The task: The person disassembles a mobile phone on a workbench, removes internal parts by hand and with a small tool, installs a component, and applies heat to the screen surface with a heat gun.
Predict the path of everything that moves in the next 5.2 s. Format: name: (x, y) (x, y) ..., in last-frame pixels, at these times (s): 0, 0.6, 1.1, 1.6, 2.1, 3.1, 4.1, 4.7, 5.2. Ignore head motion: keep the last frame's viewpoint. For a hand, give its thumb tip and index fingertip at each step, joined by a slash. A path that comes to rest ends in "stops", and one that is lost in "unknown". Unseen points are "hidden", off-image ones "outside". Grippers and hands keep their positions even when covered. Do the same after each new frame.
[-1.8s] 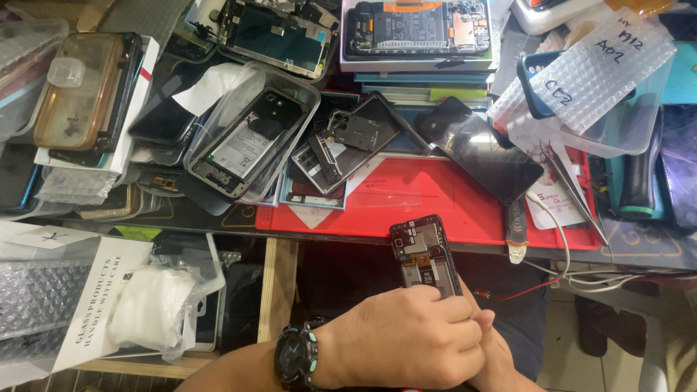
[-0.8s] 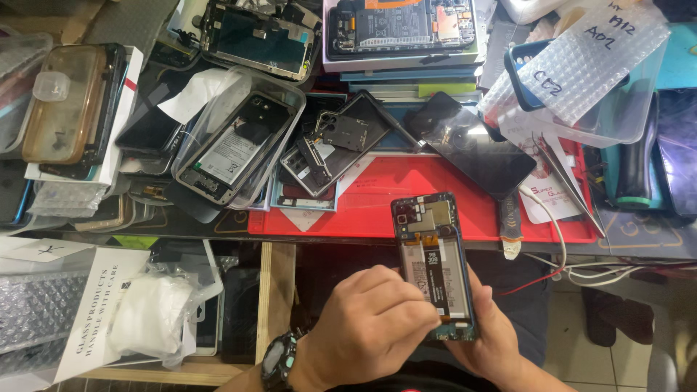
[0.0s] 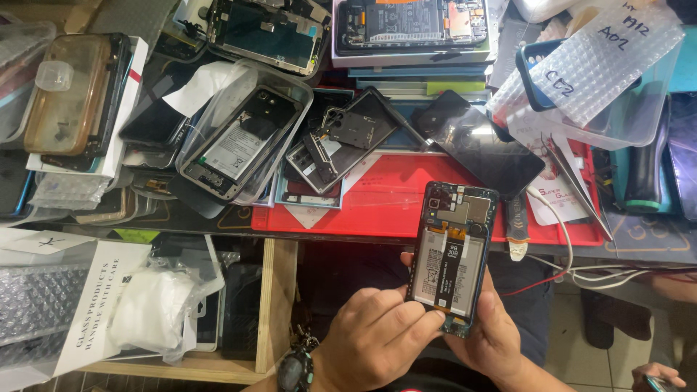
black smartphone with open back: (451, 257) (436, 270) (413, 258) (398, 250) (406, 253) (442, 301) (416, 262) stops
left hand: (442, 330)/(443, 312) (441, 317)/(407, 233) (401, 297)/(420, 229) (371, 270)/(411, 218) (368, 243)/(417, 227) (409, 274)/(470, 295) (386, 241)/(440, 243) stops
right hand: (492, 293)/(446, 242) (453, 330)/(445, 254) (415, 336)/(437, 262) (417, 323)/(436, 267) (415, 309)/(436, 273) (554, 314)/(511, 247) (522, 271)/(532, 261) (608, 209)/(622, 206) (613, 211)/(624, 208)

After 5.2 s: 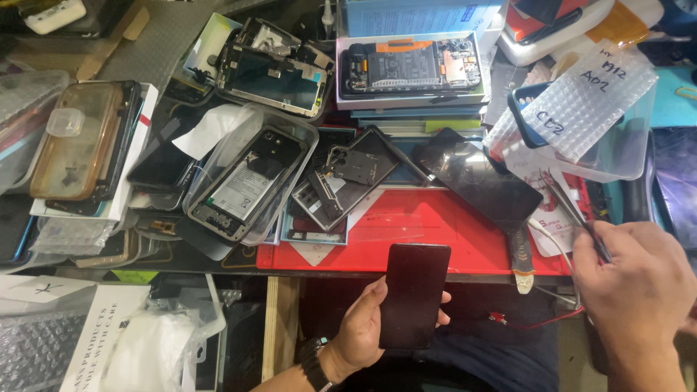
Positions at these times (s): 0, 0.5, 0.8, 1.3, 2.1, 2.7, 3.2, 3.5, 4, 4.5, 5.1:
black smartphone with open back: (414, 296) (415, 295) (417, 295) (419, 292) (426, 290) (424, 288) (428, 290) (425, 289) (429, 286) (423, 283) (420, 286)
left hand: (382, 278)/(432, 274) (382, 277)/(432, 274) (384, 276)/(434, 275) (389, 274)/(440, 274) (395, 274)/(444, 272) (395, 272)/(441, 268) (400, 272)/(447, 269) (398, 271)/(443, 270) (401, 269)/(444, 264) (394, 266)/(435, 258) (389, 267)/(433, 258)
right hand: (589, 238)/(598, 236) (588, 233)/(597, 229) (592, 233)/(604, 227) (600, 237)/(609, 230) (604, 244)/(619, 233) (656, 270)/(671, 265) outside outside outside outside outside

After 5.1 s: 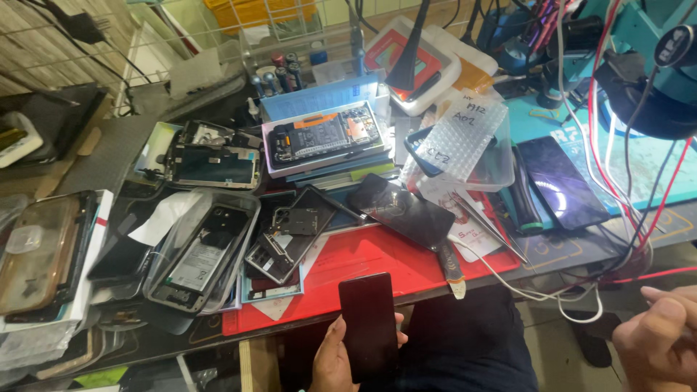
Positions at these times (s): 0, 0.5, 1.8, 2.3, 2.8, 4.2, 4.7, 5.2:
black smartphone with open back: (369, 328) (372, 322) (360, 328) (374, 342) (370, 341) (363, 338) (341, 295) (347, 292)
flat metal pry blade with blue-black handle: hidden hidden hidden hidden hidden (483, 277) (484, 287) (479, 301)
left hand: (338, 317)/(376, 300) (334, 320)/(371, 299) (332, 323)/(369, 300) (326, 327)/(370, 309) (321, 323)/(364, 308) (345, 331)/(354, 299) (343, 296)/(339, 248) (376, 315)/(352, 252)
right hand: (664, 316)/(647, 310) (609, 292)/(623, 283) (425, 125)/(415, 101) (383, 86)/(372, 75) (396, 101)/(396, 76) (422, 287)/(433, 253) (439, 295)/(439, 287) (439, 302)/(440, 291)

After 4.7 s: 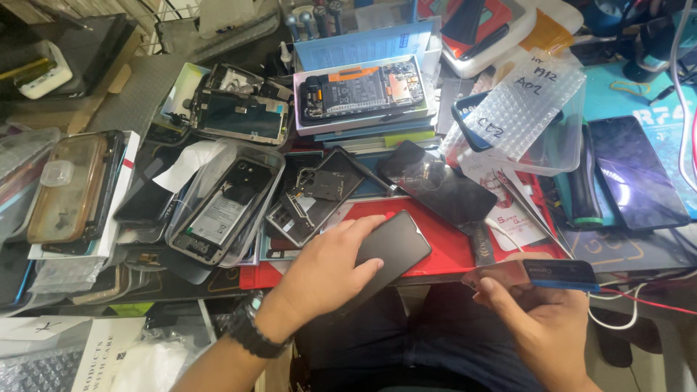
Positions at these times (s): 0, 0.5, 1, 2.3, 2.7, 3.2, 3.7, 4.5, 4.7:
black smartphone with open back: (376, 259) (382, 259) (418, 249) stops
flat metal pry blade with blue-black handle: (534, 275) (525, 290) (490, 340) (539, 208) (554, 216) stops
left hand: (381, 268)/(383, 217) (414, 294)/(398, 226) (443, 330)/(446, 321) (398, 288)/(376, 220) (425, 286)/(416, 212) (411, 238)/(411, 210) (393, 266)/(375, 200) (371, 286)/(352, 219) (329, 260)/(317, 231)
right hand: (488, 284)/(489, 275) (487, 292)/(490, 280) (472, 330)/(486, 323) (552, 215)/(575, 211) outside outside (453, 188)/(471, 148) (431, 250)/(450, 194) (434, 255)/(459, 193)

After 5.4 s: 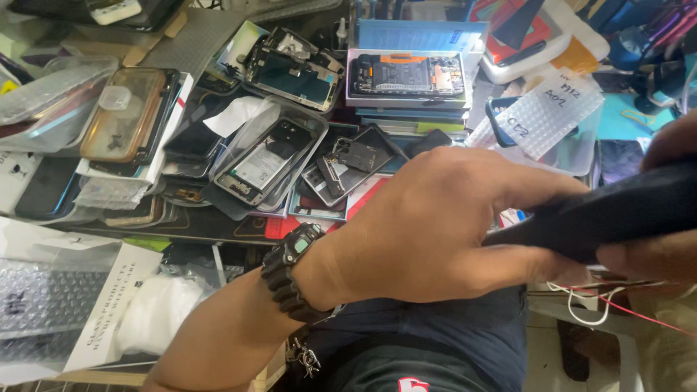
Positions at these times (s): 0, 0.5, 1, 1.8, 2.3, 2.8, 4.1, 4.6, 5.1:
black heat gun: (610, 218) (579, 176) (564, 209) (554, 190) (554, 188) (561, 204) (479, 266) (450, 235) (467, 179)
left hand: (562, 280)/(581, 202) (549, 249)/(536, 190) (380, 282)/(351, 217) (373, 279)/(346, 223) (383, 287)/(349, 229) (371, 306)/(342, 244) (359, 330)/(354, 298) (357, 330)/(353, 297) (359, 327)/(356, 293)
right hand: (515, 244)/(618, 150) (499, 266)/(596, 155) (496, 232)/(566, 183) (497, 215)/(558, 163) (498, 212)/(568, 155) (511, 223)/(591, 172) (419, 291)/(421, 247) (390, 256)/(405, 218) (421, 211)/(460, 153)

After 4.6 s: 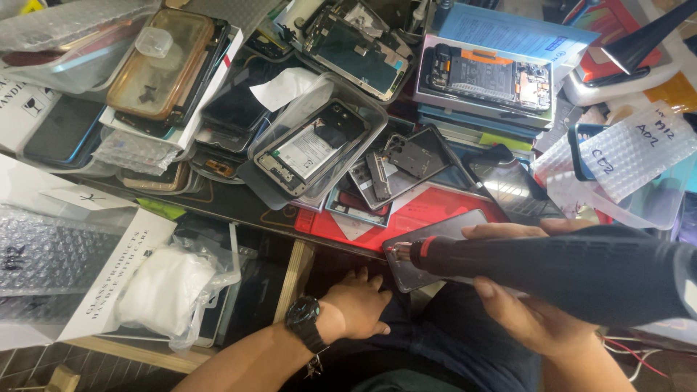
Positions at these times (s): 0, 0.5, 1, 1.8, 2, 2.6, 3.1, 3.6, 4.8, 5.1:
black heat gun: (555, 267) (587, 206) (654, 177) (678, 216) (694, 227) outside outside (669, 192) (551, 213) (540, 219)
right hand: (469, 274)/(500, 237) (511, 230)/(588, 174) (571, 200)/(665, 152) (593, 235)/(683, 186) (603, 249)/(688, 197) (601, 253)/(629, 221) (605, 250)/(642, 212) (587, 214)/(691, 167) (487, 237)/(548, 178) (474, 243)/(503, 197)

